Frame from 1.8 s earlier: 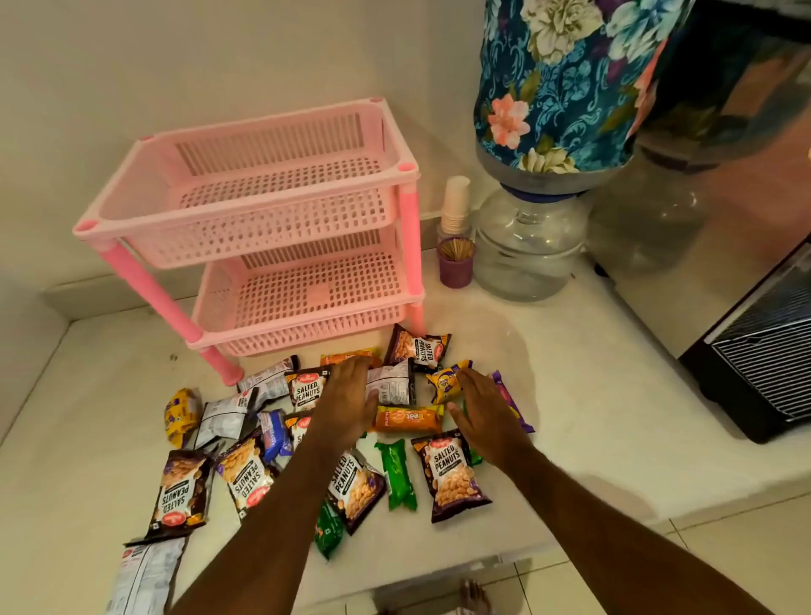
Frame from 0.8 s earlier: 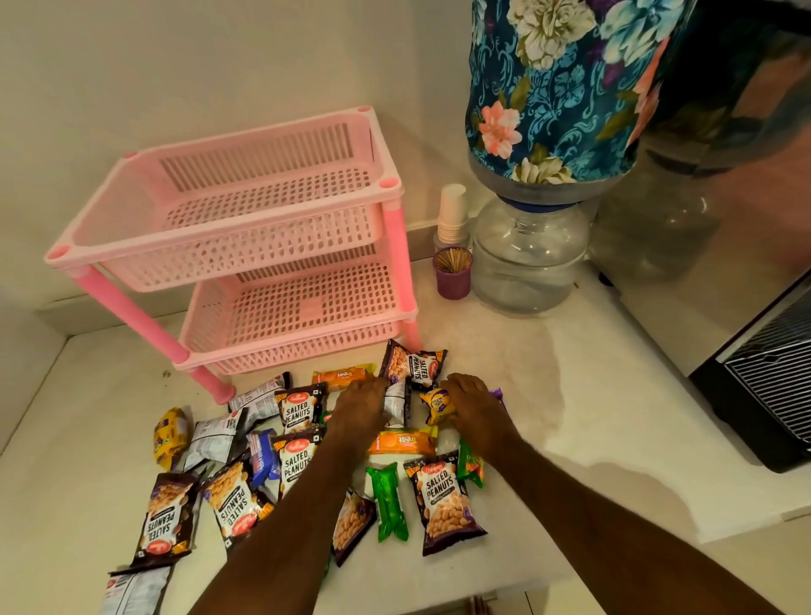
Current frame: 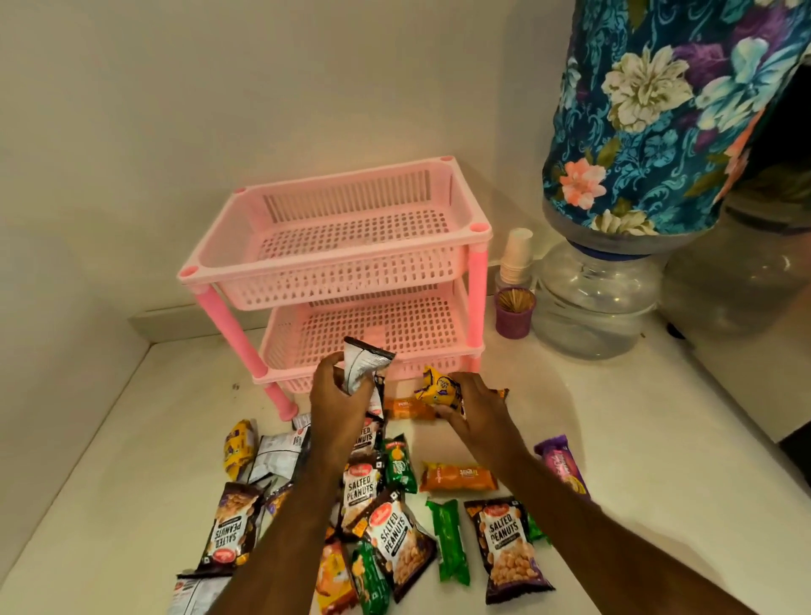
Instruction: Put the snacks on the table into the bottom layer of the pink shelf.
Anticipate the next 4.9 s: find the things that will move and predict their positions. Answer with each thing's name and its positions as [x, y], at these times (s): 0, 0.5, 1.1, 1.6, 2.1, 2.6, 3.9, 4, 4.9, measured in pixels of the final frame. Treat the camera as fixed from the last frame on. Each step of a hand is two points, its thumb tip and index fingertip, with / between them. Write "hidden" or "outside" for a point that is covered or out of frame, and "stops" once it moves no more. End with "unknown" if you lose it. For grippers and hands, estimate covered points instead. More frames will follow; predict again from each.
white-backed snack packet: [362, 365] [315, 337] [323, 340] [324, 351] [324, 354] [317, 345] [312, 354] stops
yellow snack packet: [440, 389] [379, 346] [359, 323] [349, 340] [347, 347] stops
red and orange snack packet: [335, 577] [335, 577] [335, 577] [335, 577] [335, 577] [335, 577] [339, 574] [338, 577] [338, 484]
salted peanuts packet: [397, 541] [397, 541] [397, 541] [397, 541] [397, 541] [397, 541] [402, 541] [401, 540] [410, 423]
left hand: [370, 376]/[353, 354] [311, 334]/[293, 322] [311, 332]/[297, 330] [310, 349]/[307, 338] [304, 355]/[309, 343] [309, 350]/[314, 344] [343, 594]/[333, 541] [347, 605]/[333, 547] [347, 504]/[329, 447]
right hand: [436, 404]/[449, 379] [373, 360]/[391, 334] [352, 336]/[369, 305] [340, 339]/[368, 307] [337, 349]/[367, 313] [342, 341]/[353, 338] [403, 596]/[374, 506] [405, 589]/[375, 505] [404, 451]/[401, 395]

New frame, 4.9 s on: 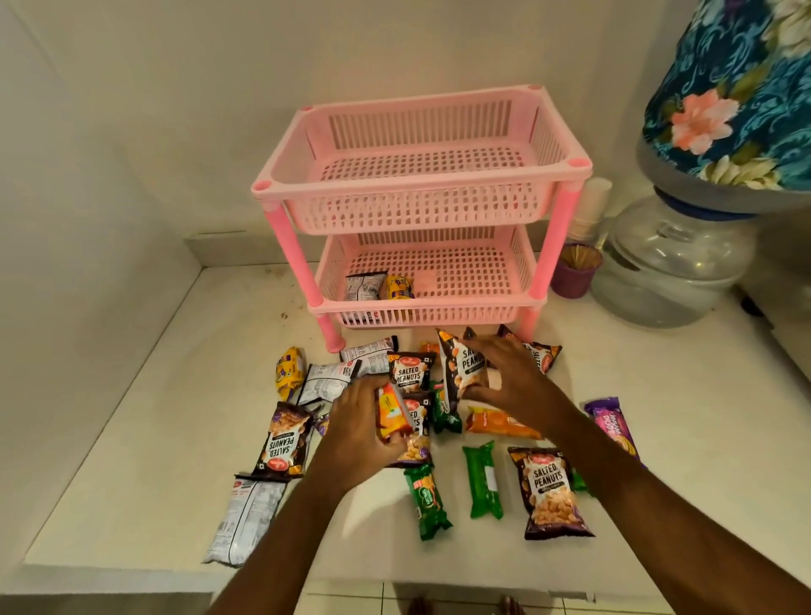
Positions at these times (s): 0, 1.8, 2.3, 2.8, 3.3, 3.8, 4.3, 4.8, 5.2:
red and orange snack packet: [392, 412] [444, 285] [430, 290] stops
salted peanuts packet: [464, 365] [460, 284] stops
yellow snack packet: [289, 373] [289, 373] [289, 373] [289, 373] [294, 365] [295, 364] [312, 345] [361, 318] [365, 300]
white-backed snack packet: [326, 382] [326, 382] [326, 382] [326, 382] [311, 378] [308, 376] [352, 345] [453, 266] [475, 250]
left hand: [403, 430]/[388, 376] [443, 277]/[437, 276] [428, 291]/[427, 283] [361, 356]/[357, 333] [287, 364]/[273, 355] [292, 366]/[282, 358] [316, 347]/[300, 338] [369, 323]/[352, 311] [376, 305]/[359, 292]
right hand: [462, 389]/[463, 334] [458, 285]/[470, 289] [451, 282]/[456, 280] [383, 350]/[386, 335] [319, 385]/[325, 357] [331, 381]/[324, 360] [379, 353]/[376, 326] [472, 281]/[476, 258] [492, 267]/[499, 230]

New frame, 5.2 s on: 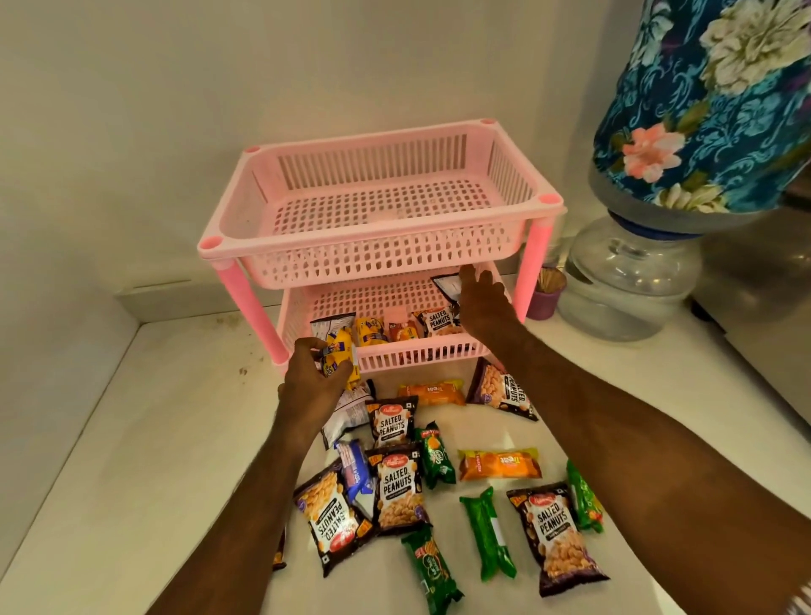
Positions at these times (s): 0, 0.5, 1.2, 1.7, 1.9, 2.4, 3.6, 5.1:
yellow snack packet: [337, 354] [333, 359] [341, 346] [378, 322] [403, 292] [443, 288] [442, 284] [456, 282]
white-backed snack packet: [450, 290] [453, 313] [465, 311] [475, 310] stops
left hand: [351, 361]/[330, 348] [343, 366]/[324, 354] [352, 355]/[333, 342] [388, 332]/[369, 313] [413, 314]/[395, 292] [374, 373]/[350, 329] [369, 390]/[348, 342] [358, 537]/[324, 480]
right hand: [466, 304]/[468, 265] [459, 320]/[468, 285] [450, 314]/[454, 307] [417, 298]/[420, 309] [392, 303]/[393, 309] [434, 269]/[432, 267] [452, 293]/[448, 275] [369, 498]/[372, 442]

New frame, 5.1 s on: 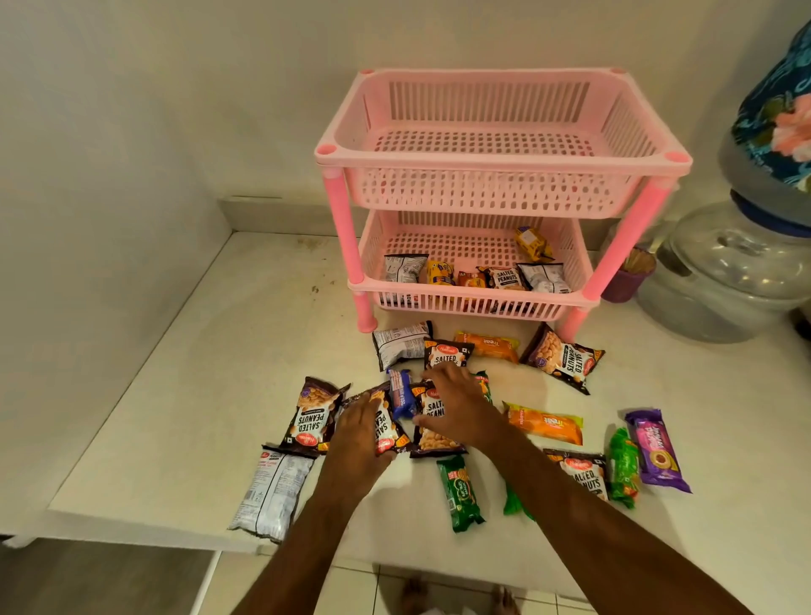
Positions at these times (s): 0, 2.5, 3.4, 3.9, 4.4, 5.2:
salted peanuts packet: [380, 422] [469, 249] [456, 242] stops
salted peanuts packet: [433, 416] [484, 253] [493, 241] stops
blue snack packet: [402, 393] [402, 393] [402, 393] [402, 393] [401, 387] [388, 338]
salted peanuts packet: [446, 356] [446, 356] [446, 356] [446, 356] [440, 374] [452, 335]
left hand: [397, 450]/[375, 395] [470, 246]/[468, 234] [458, 256]/[454, 234] [416, 336]/[410, 314] [420, 397]/[400, 374] [405, 348]/[385, 322]
right hand: [414, 419]/[424, 373] [490, 256]/[490, 237] [493, 261]/[489, 248] [459, 341]/[459, 322] [435, 410]/[443, 352] [443, 359]/[456, 315]

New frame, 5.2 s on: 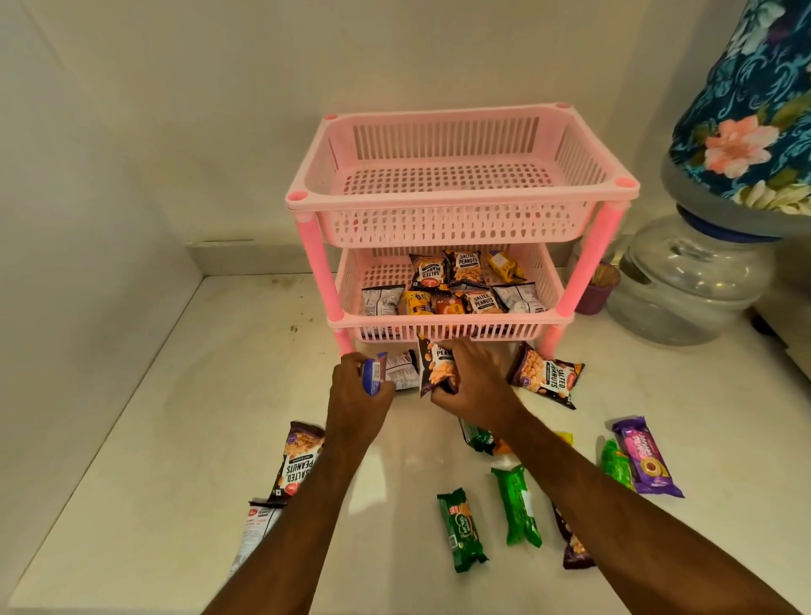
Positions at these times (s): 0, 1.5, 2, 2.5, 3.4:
blue snack packet: [373, 374] hidden hidden [362, 279] [362, 279]
salted peanuts packet: [437, 365] hidden hidden [391, 272] [391, 272]
dark green biscuit packet: [476, 435] [476, 435] [476, 435] [476, 435] [466, 414]

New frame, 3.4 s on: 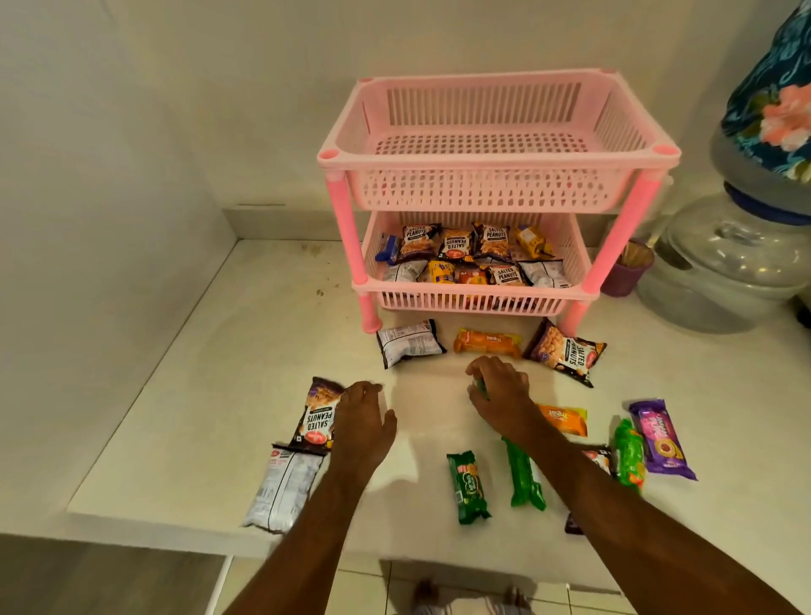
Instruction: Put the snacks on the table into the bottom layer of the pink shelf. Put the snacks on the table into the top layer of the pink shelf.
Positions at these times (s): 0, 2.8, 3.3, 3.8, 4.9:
salted peanuts packet: [319, 415] hidden hidden [399, 166] [399, 166]
dark green biscuit packet: [480, 383] hidden hidden [449, 173] [449, 173]

